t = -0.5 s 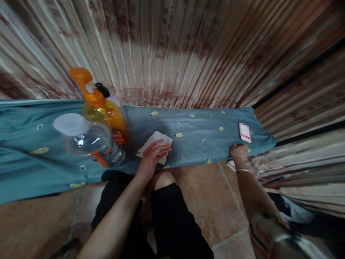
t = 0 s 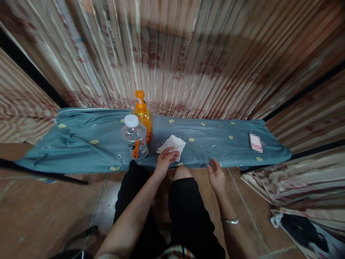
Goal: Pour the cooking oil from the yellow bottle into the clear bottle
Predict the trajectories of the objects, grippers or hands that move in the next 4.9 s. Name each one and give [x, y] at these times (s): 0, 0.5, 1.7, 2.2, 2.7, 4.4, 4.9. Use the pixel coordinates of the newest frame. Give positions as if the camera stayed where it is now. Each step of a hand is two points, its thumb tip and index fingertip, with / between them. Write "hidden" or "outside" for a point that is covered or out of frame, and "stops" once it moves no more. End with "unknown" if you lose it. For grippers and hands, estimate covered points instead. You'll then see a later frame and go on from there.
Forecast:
white bottle cap: [131, 120] [131, 120] [134, 120] [133, 121] [131, 121] [126, 114] [188, 139]
right hand: [207, 163]/[210, 159] [181, 161]/[179, 157] [125, 125]/[135, 120] [125, 124]/[135, 123] [125, 124]/[135, 123] [133, 124]/[128, 120] unknown

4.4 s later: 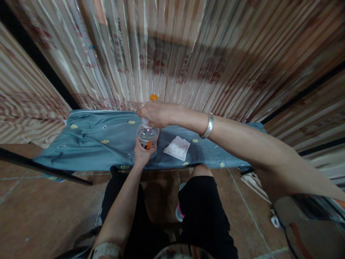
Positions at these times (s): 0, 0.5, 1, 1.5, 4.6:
white bottle cap: [144, 114] [191, 138] [217, 150] stops
orange pump dispenser: [154, 98] [154, 98] [154, 98] [154, 98] [190, 115]

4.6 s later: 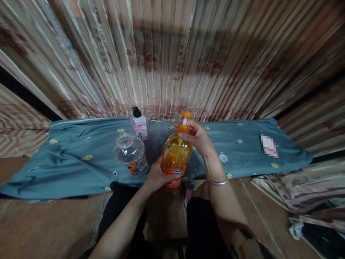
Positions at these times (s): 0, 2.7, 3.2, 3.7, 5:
yellow bottle with orange label: hidden hidden [175, 168] [188, 183] [184, 182]
orange pump dispenser: [184, 123] [271, 90] [217, 121] [209, 135] [215, 141]
right hand: [175, 135]/[178, 129] [270, 86]/[261, 96] [210, 123]/[213, 117] [214, 136]/[208, 129] unknown

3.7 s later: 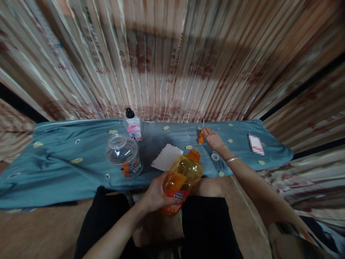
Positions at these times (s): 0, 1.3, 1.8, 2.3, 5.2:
yellow bottle with orange label: [182, 182] [178, 182] [172, 173] [169, 166] [174, 143]
orange pump dispenser: [202, 135] [207, 141] stops
left hand: [183, 203]/[178, 176] [182, 204]/[175, 180] [177, 193]/[168, 171] [176, 184]/[164, 163] unknown

